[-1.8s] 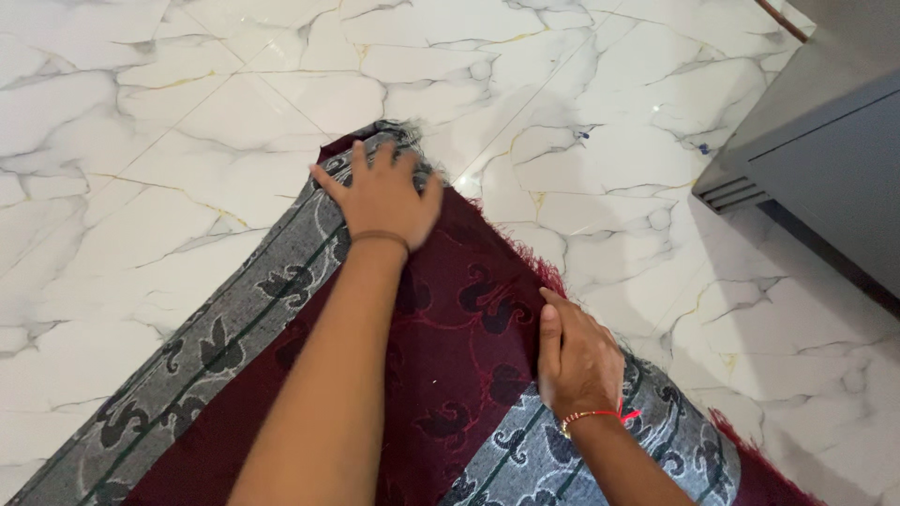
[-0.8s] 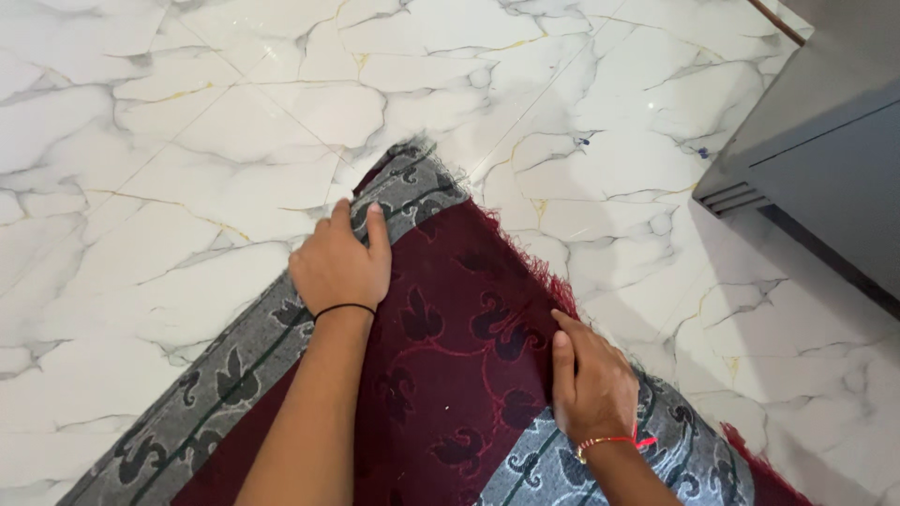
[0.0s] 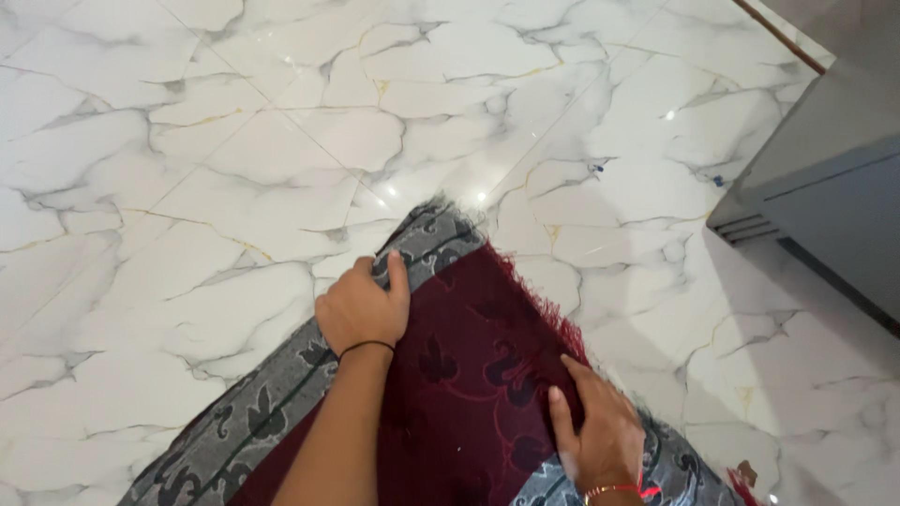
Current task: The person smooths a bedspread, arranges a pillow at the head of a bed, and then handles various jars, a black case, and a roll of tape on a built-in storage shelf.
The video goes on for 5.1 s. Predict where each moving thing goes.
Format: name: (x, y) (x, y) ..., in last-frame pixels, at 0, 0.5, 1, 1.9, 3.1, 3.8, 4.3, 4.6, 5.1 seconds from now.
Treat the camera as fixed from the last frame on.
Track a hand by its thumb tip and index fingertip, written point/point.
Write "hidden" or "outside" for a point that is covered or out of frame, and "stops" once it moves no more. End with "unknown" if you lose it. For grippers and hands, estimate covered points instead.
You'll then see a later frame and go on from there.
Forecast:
left hand: (395, 255)/(370, 268) (389, 243)/(365, 254) (397, 240)/(374, 247) (407, 236)/(385, 237) (455, 188)/(434, 209) (439, 188)/(409, 166) (297, 352)/(281, 314) (236, 439)/(219, 390) (239, 449)/(231, 407)
right hand: (555, 389)/(569, 355) (514, 405)/(521, 350) (428, 261)/(446, 217) (414, 233)/(407, 211) (461, 188)/(448, 171) (449, 189)/(438, 174) (306, 370)/(311, 323) (245, 467)/(257, 397) (255, 472)/(267, 401)

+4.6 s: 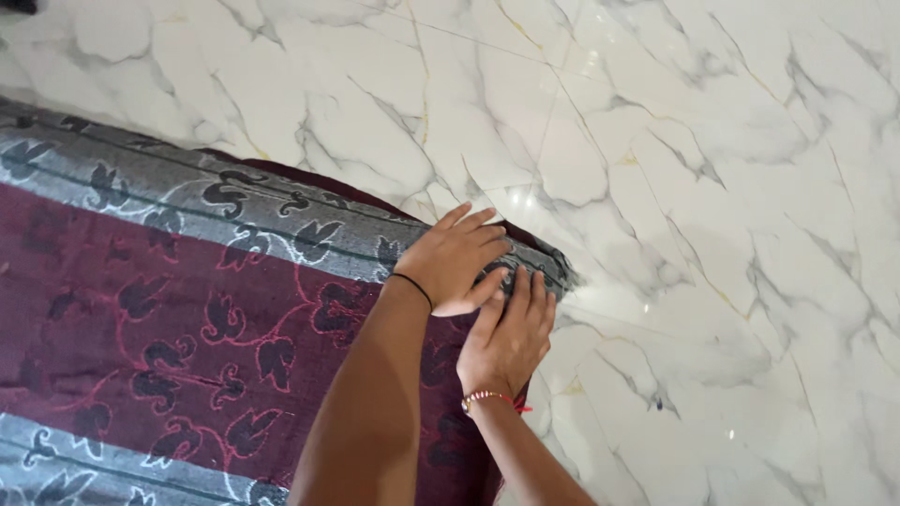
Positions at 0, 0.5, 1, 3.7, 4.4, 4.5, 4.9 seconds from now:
left hand: (499, 277)/(502, 245) (504, 283)/(504, 260) (490, 248)/(471, 213) outside outside outside outside
right hand: (499, 294)/(523, 271) (497, 301)/(527, 279) (503, 291)/(534, 269) (25, 300)/outside (149, 325)/(108, 274) (204, 244)/(204, 194) outside

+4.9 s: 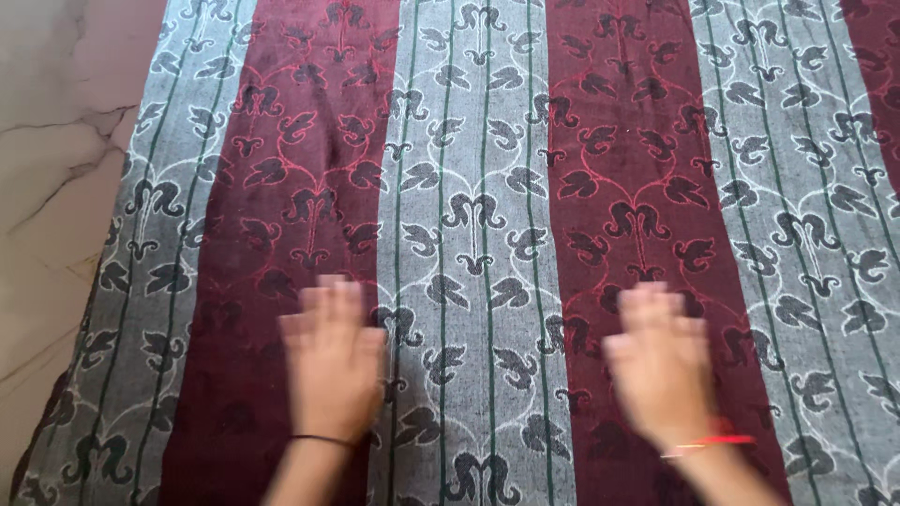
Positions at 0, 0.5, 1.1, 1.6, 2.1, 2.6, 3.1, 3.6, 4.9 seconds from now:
left hand: (371, 336)/(346, 288) (404, 428)/(387, 372) (306, 456)/(265, 415) outside/(406, 449) outside outside unknown
right hand: (619, 345)/(636, 299) (635, 410)/(640, 356) (669, 442)/(697, 399) (651, 490)/(661, 429) outside/(730, 487) outside unknown

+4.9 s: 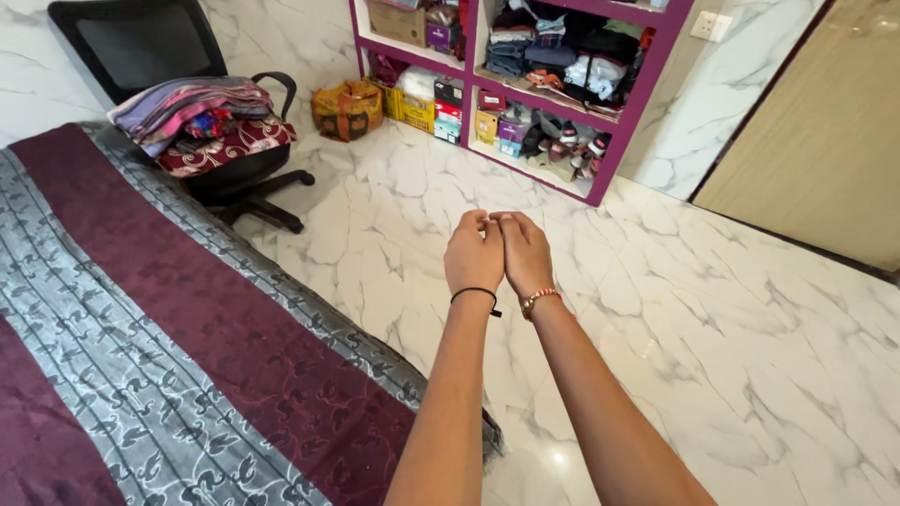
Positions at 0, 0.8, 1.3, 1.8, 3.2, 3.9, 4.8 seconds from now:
left hand: (491, 222)/(483, 216) (474, 144)/(466, 142) (415, 134)/(410, 135) (329, 122)/(327, 123) (198, 51)/(197, 57) (159, 26)/(160, 32) (111, 16)/(113, 24)
right hand: (507, 218)/(492, 220) (485, 141)/(470, 148) (422, 137)/(412, 142) (337, 122)/(329, 128) (208, 60)/(200, 66) (173, 36)/(165, 40) (126, 23)/(123, 31)

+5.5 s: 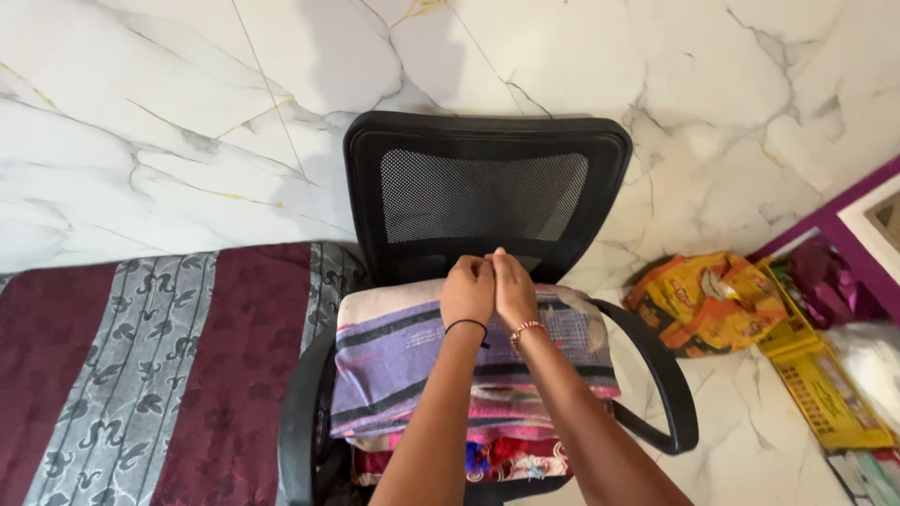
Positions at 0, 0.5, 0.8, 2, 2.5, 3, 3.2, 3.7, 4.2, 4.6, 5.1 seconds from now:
folded purple and pink striped blanket: (475, 358) (475, 358) (500, 340) (510, 339) (515, 344) (522, 330) (522, 324) (524, 306) (518, 265) (457, 226) (368, 231)
left hand: (486, 262)/(483, 265) (482, 265)/(478, 260) (483, 273)/(475, 264) (405, 263)/(397, 276) (411, 279)/(395, 292) (419, 302)/(413, 291) (424, 311)/(419, 305) (423, 288)/(407, 274) (402, 247)/(394, 237) (347, 201)/(323, 202) (280, 206)/(246, 214)
right hand: (501, 252)/(487, 261) (489, 252)/(486, 256) (497, 275)/(494, 259) (606, 254)/(619, 258) (628, 269)/(620, 278) (639, 288)/(631, 293) (637, 287)/(628, 290) (645, 286)/(636, 285) (639, 227)/(627, 231) (543, 182)/(534, 183) (438, 189)/(437, 192)

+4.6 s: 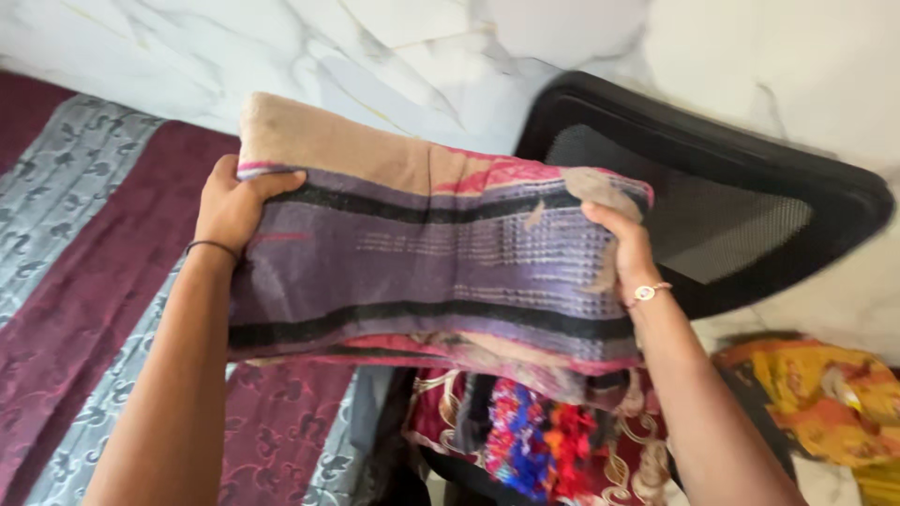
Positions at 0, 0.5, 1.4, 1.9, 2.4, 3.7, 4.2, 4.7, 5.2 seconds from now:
folded purple and pink striped blanket: (439, 256) (327, 215) (301, 165) (258, 132) (258, 132) (281, 183) (306, 160) stops
left hand: (296, 178)/(271, 168) (228, 154)/(188, 153) (218, 109)/(195, 97) (317, 150)/(316, 121) (225, 141)/(200, 109) (132, 143)/(112, 167) (311, 121)/(301, 84) (285, 92)/(264, 57) (302, 101)/(290, 73)
right hand: (591, 210)/(580, 205) (445, 179)/(447, 178) (431, 171)/(427, 187) (348, 157)/(364, 126) (376, 187)/(406, 162) (415, 204)/(414, 212) (323, 118)/(346, 86) (402, 144)/(428, 128) (393, 126)/(424, 114)

